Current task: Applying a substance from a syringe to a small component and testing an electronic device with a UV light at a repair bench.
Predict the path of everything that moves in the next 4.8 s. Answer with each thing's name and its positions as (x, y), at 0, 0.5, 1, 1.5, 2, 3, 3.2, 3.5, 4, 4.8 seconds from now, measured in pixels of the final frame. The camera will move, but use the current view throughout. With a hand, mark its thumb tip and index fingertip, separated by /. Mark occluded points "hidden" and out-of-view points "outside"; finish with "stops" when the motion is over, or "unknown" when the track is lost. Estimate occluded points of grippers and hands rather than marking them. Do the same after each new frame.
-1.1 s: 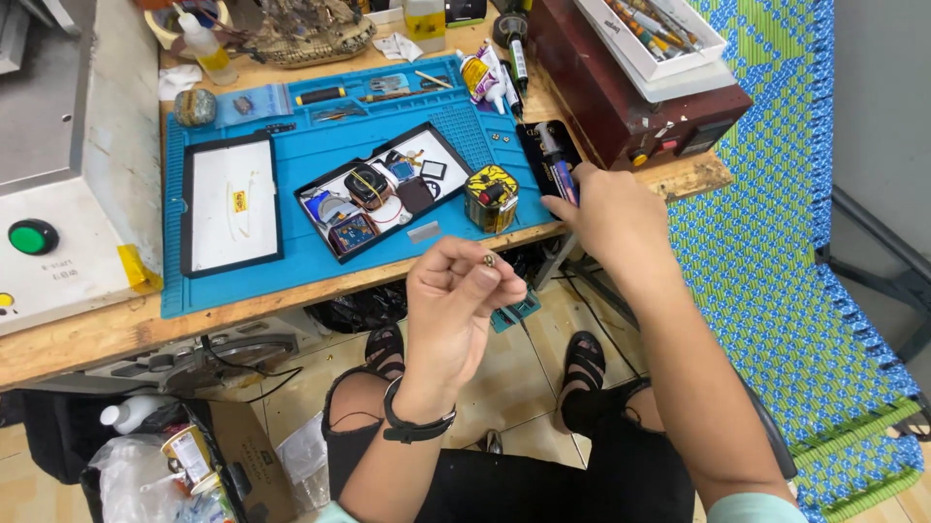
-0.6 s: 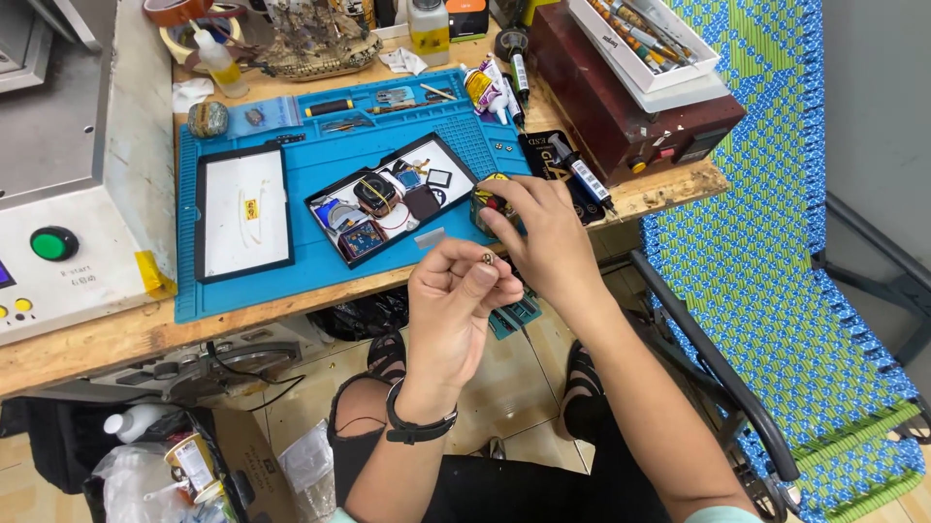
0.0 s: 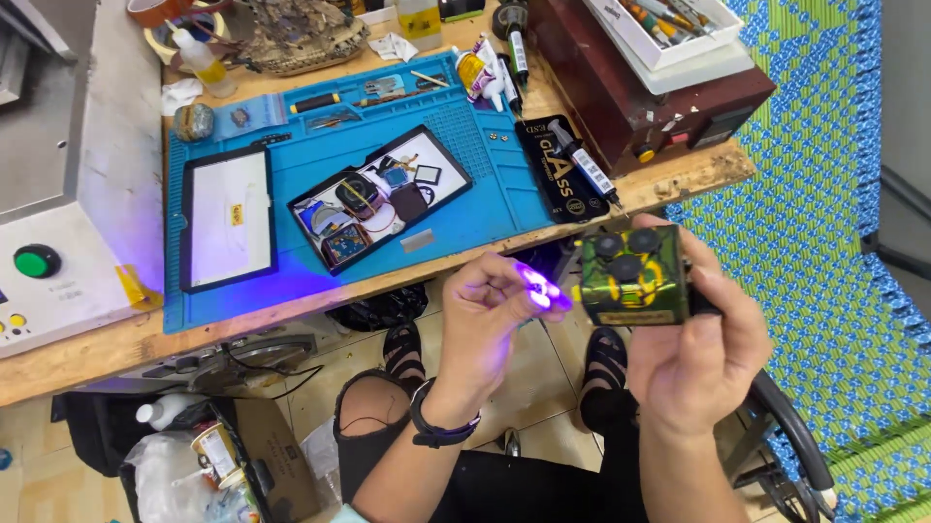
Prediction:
small round metal component: (540, 289) (555, 294) (553, 296) (551, 282) (487, 213) (487, 223) stops
green and yellow UV lamp: (634, 275) (655, 271) (640, 274) (635, 261) (553, 171) (578, 174) (587, 172) (596, 167) (598, 165) (590, 165)
left hand: (545, 295)/(535, 287) (566, 301)/(552, 291) (562, 303)/(549, 290) (558, 291)/(551, 279) (487, 215)/(482, 219) (462, 12)/outside unknown
right hand: (699, 327)/(699, 279) (712, 320)/(706, 273) (701, 317)/(691, 268) (693, 304)/(686, 251) (571, 181)/(555, 154) (559, 188)/(542, 159) (566, 186)/(549, 157) (569, 189)/(552, 159) (571, 188)/(551, 159) (563, 190)/(545, 161)

